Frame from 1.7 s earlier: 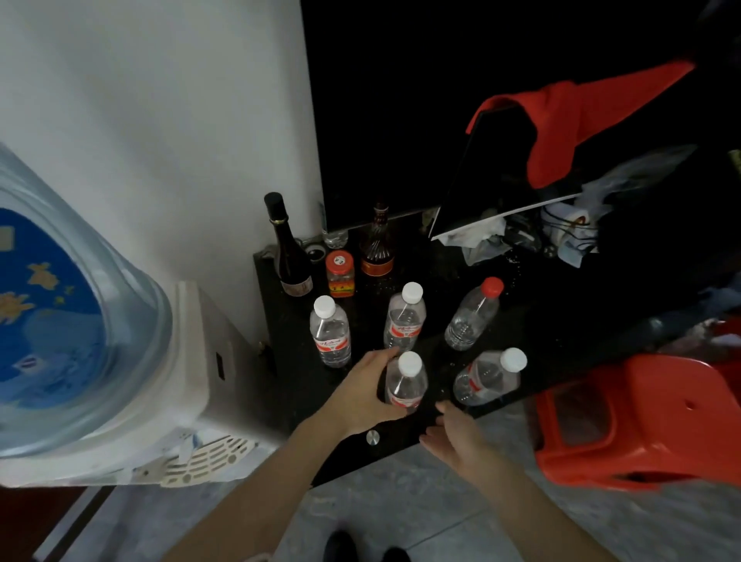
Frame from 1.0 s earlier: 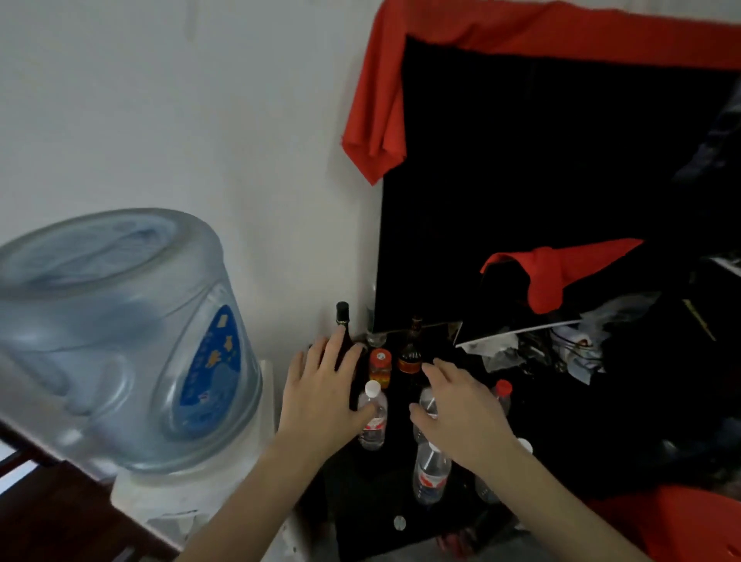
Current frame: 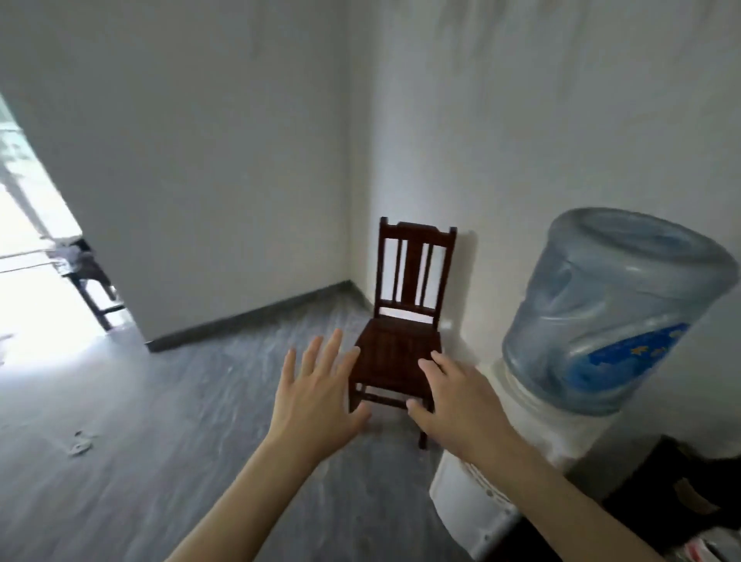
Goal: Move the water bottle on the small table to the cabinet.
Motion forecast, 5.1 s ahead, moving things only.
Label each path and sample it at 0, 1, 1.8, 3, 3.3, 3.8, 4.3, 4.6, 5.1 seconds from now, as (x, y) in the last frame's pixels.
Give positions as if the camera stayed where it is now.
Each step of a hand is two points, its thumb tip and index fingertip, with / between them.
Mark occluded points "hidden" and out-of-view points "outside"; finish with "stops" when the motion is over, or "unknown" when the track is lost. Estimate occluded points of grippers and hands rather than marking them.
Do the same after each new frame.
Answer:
left hand: (369, 398)/(355, 341) outside outside outside outside outside outside outside outside
right hand: (406, 396)/(418, 353) outside outside outside outside outside outside outside outside

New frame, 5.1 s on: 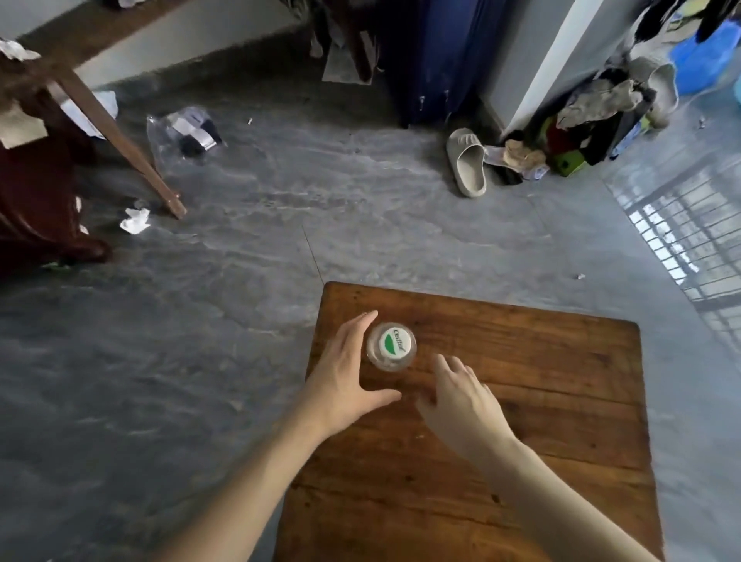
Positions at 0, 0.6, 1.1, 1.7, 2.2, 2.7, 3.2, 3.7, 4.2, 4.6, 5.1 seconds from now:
clear water bottle with green label: (391, 348) (398, 342) (573, 247) hidden hidden hidden hidden hidden hidden hidden hidden
left hand: (403, 395)/(376, 311) (430, 370)/(398, 313) (692, 307)/(566, 161) unknown
right hand: (419, 392)/(428, 366) (429, 362)/(416, 353) (532, 320)/(480, 329) unknown

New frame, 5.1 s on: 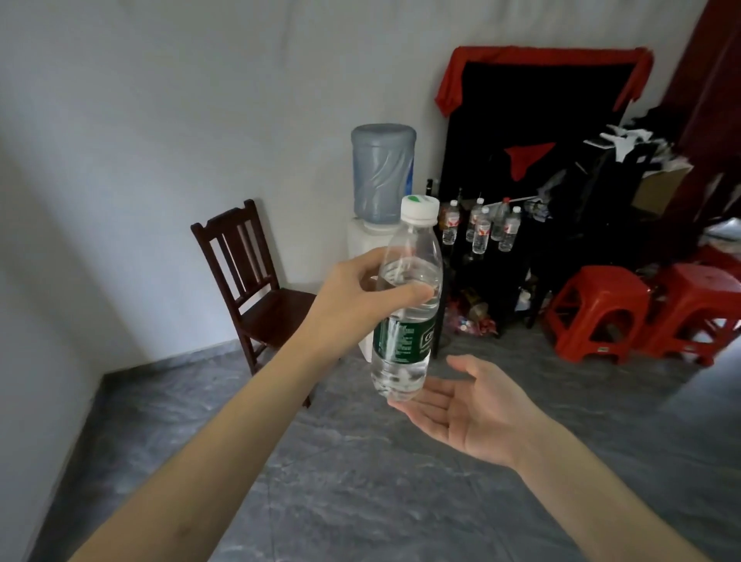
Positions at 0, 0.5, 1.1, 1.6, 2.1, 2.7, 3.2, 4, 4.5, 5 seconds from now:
clear water bottle with green label: (408, 300) (495, 232) (497, 204) (480, 160) (490, 148) (498, 143) (480, 142) (465, 173) (457, 207) (457, 222)
left hand: (432, 290)/(430, 255) (512, 226)/(500, 199) (512, 194)/(502, 180) (490, 149)/(486, 141) (498, 139)/(495, 133) (505, 135)/(498, 130) (485, 139)/(482, 131) (470, 175)/(467, 165) (464, 211)/(459, 204) (462, 223)/(457, 220)
right hand: (437, 359)/(398, 384) (506, 286)/(472, 306) (502, 249)/(477, 266) (488, 201)/(467, 214) (497, 184)/(478, 196) (503, 174)/(488, 185) (487, 168)/(475, 178) (468, 202)/(459, 209) (462, 235)/(454, 237) (463, 242)/(456, 246)

